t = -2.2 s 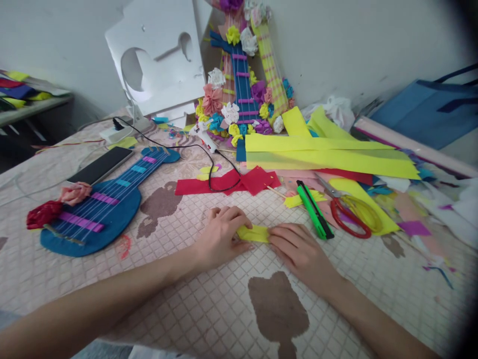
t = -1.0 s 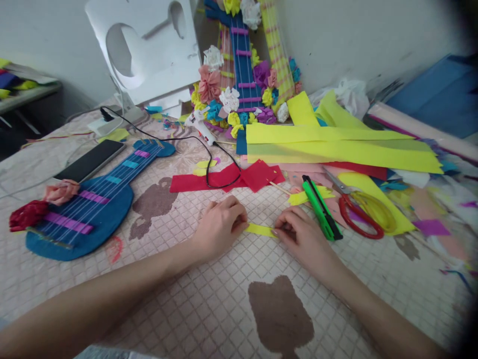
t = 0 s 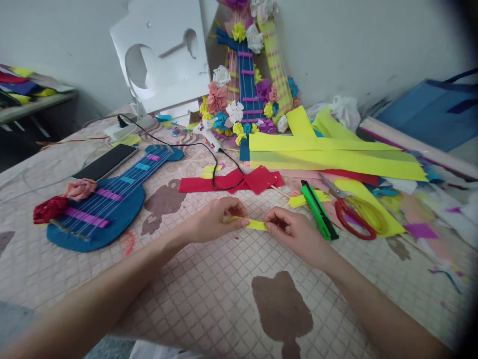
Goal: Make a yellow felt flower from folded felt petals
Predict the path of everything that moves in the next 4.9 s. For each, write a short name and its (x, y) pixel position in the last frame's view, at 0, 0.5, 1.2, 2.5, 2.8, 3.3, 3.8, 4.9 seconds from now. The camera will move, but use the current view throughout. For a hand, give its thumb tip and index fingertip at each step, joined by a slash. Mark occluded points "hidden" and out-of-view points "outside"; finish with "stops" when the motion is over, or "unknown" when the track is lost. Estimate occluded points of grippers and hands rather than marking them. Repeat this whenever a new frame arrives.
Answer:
left hand: (249, 223)/(246, 221) (251, 221)/(250, 225) (250, 219)/(248, 223) (246, 209)/(244, 212) (252, 221)/(248, 213) (255, 225)/(250, 213) (249, 219)/(246, 211) (250, 221)/(243, 218)
right hand: (268, 225)/(267, 230) (259, 228)/(264, 234) (271, 216)/(263, 232) (271, 224)/(275, 230) (270, 222)/(274, 230) (265, 224)/(268, 231) (269, 224)/(271, 230) (270, 226)/(270, 231)

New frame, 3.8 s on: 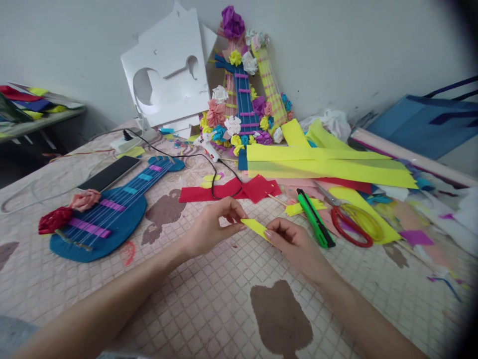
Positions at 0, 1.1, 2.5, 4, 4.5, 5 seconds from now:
folded yellow felt petal: (255, 227) (256, 230) (255, 235) (251, 236) (253, 222) (310, 204)
left hand: (247, 227)/(244, 219) (247, 229)/(241, 226) (254, 231)/(253, 225) (247, 232)/(250, 236) (241, 222)/(241, 226) (300, 205)/(302, 201)
right hand: (265, 231)/(268, 238) (267, 234)/(268, 239) (263, 238)/(266, 244) (264, 240)/(261, 244) (297, 220)/(293, 222) (309, 217)/(317, 211)

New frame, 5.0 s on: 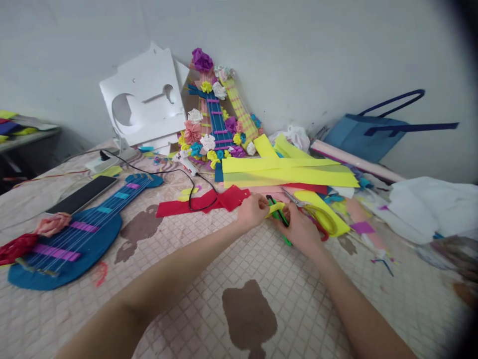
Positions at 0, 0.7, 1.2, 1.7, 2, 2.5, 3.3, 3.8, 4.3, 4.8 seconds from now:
bunch of yellow felt petals: (270, 212) (270, 212) (271, 210) (272, 210) (272, 213) (270, 214) (250, 219) (225, 225) (209, 217) (213, 235)
green utility knife: (282, 219) (304, 208) (306, 217) stops
left hand: (268, 209)/(269, 205) (263, 211)/(264, 209) (265, 210)/(265, 208) (266, 213)/(266, 210) (266, 215)/(267, 213) (265, 218)/(266, 208) (257, 206)/(262, 208) (213, 197)/(223, 201) (208, 203)/(218, 211) (208, 211)/(220, 216)
right hand: (277, 219)/(283, 213) (303, 214)/(311, 207) (276, 208)/(268, 204) (276, 211)/(271, 207) (277, 214)/(271, 211) (279, 216)/(270, 208) (249, 218)/(248, 217) (221, 230)/(224, 236) (205, 239)/(209, 242) (205, 239)/(210, 246)

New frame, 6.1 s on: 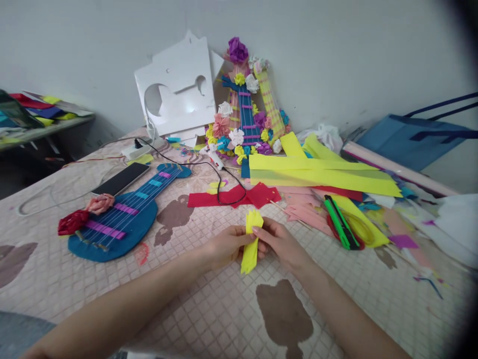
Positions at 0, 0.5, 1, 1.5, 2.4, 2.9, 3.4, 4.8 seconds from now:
bunch of yellow felt petals: (251, 241) (252, 237) (247, 229) (249, 231) stops
left hand: (262, 235)/(264, 242) (259, 231)/(265, 234) (255, 226)/(257, 228) stops
right hand: (252, 228)/(253, 231) (258, 224)/(259, 226) (269, 217)/(269, 218) (263, 220)/(263, 229) (260, 224)/(264, 227) (260, 223)/(262, 230) (262, 222)/(265, 229) (262, 224)/(266, 231)

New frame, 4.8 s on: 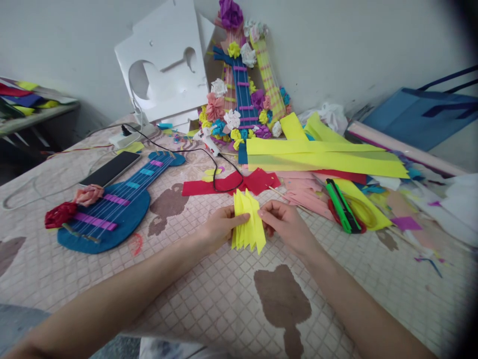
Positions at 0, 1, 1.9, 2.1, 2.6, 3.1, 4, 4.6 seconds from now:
bunch of yellow felt petals: (247, 221) (246, 221) (239, 211) (233, 207) (234, 207) (236, 211) (243, 214) (250, 210)
left hand: (255, 215)/(254, 214) (255, 217)/(253, 213) (243, 205)/(243, 205) (239, 200)/(239, 202) (241, 202)/(239, 202) (246, 206)/(242, 207) (251, 221)/(245, 209) (245, 214)/(243, 218)
right hand: (259, 211)/(263, 219) (259, 211)/(255, 200) (256, 217)/(251, 198) (249, 223)/(247, 203) (249, 224)/(243, 203) (249, 217)/(251, 220) (249, 216)/(249, 220) (265, 205)/(267, 210)

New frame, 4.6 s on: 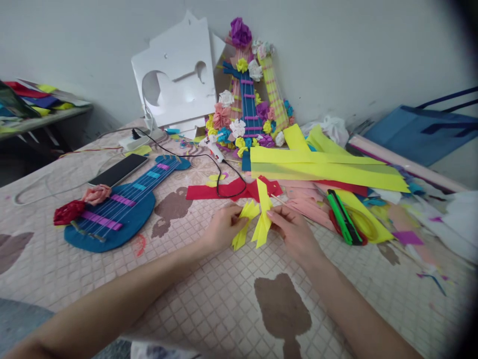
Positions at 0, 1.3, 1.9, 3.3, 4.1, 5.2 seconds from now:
bunch of yellow felt petals: (252, 216) (248, 222) (243, 229) (249, 222) (248, 224) (244, 219)
left hand: (247, 220)/(245, 224) (251, 216)/(246, 219) (248, 207)/(255, 211) (255, 215)/(246, 222) (260, 222)/(250, 229) (257, 218)/(245, 228)
right hand: (268, 213)/(269, 217) (266, 214)/(264, 217) (248, 232)/(248, 238) (267, 215)/(271, 226) (262, 218)/(263, 227) (257, 227)/(256, 199)

